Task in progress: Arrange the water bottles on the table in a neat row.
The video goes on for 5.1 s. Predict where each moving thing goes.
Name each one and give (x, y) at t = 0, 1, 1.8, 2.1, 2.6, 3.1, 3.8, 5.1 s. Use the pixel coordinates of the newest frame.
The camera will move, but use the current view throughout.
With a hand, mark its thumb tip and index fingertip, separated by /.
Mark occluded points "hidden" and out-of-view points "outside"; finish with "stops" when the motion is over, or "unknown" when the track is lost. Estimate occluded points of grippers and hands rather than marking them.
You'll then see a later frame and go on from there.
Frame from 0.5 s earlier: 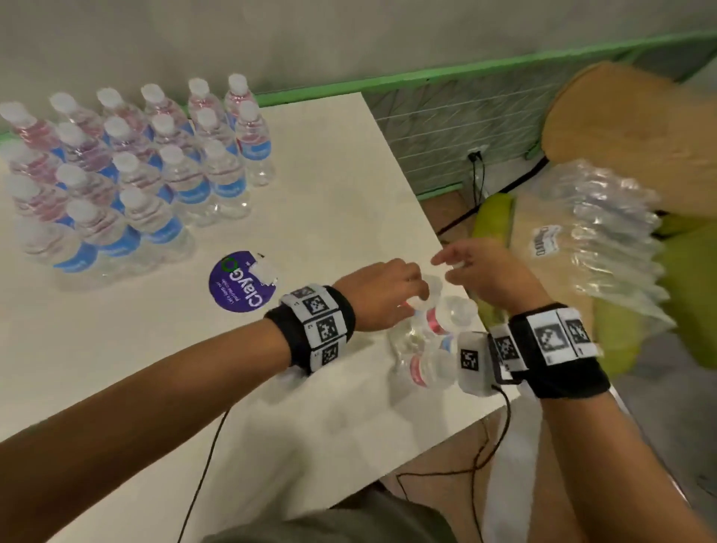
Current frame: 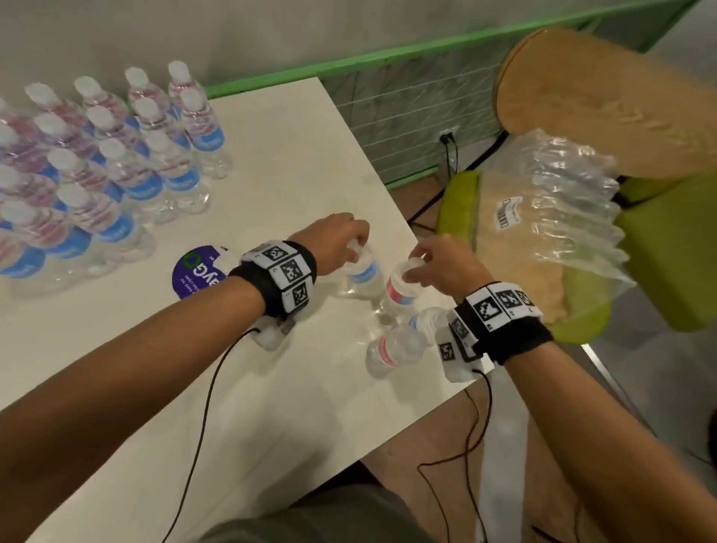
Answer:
small clear water bottle: (361, 270) (146, 211) (143, 212) (143, 211) (152, 216) stops
small clear water bottle: (401, 290) (236, 195) (217, 167) (218, 167) (217, 154) stops
small clear water bottle: (392, 350) (392, 350) (392, 350) (392, 350) (392, 350) (414, 355) (208, 236) (196, 205)
small clear water bottle: (426, 326) (426, 326) (426, 326) (426, 326) (433, 325) (441, 325) (259, 228) (224, 189)
left hand: (358, 255)/(361, 242) (138, 198)/(140, 181) (132, 198)/(137, 177) (132, 197)/(138, 176) (229, 225)/(238, 198) (411, 361)/(423, 347) (179, 220)/(193, 204) (177, 181)/(192, 165)
right hand: (404, 280)/(411, 266) (212, 169)/(221, 155) (198, 142)/(203, 129) (197, 141)/(204, 127) (269, 200)/(265, 184) (428, 339)/(431, 319) (260, 215)/(253, 200) (212, 178)/(217, 158)

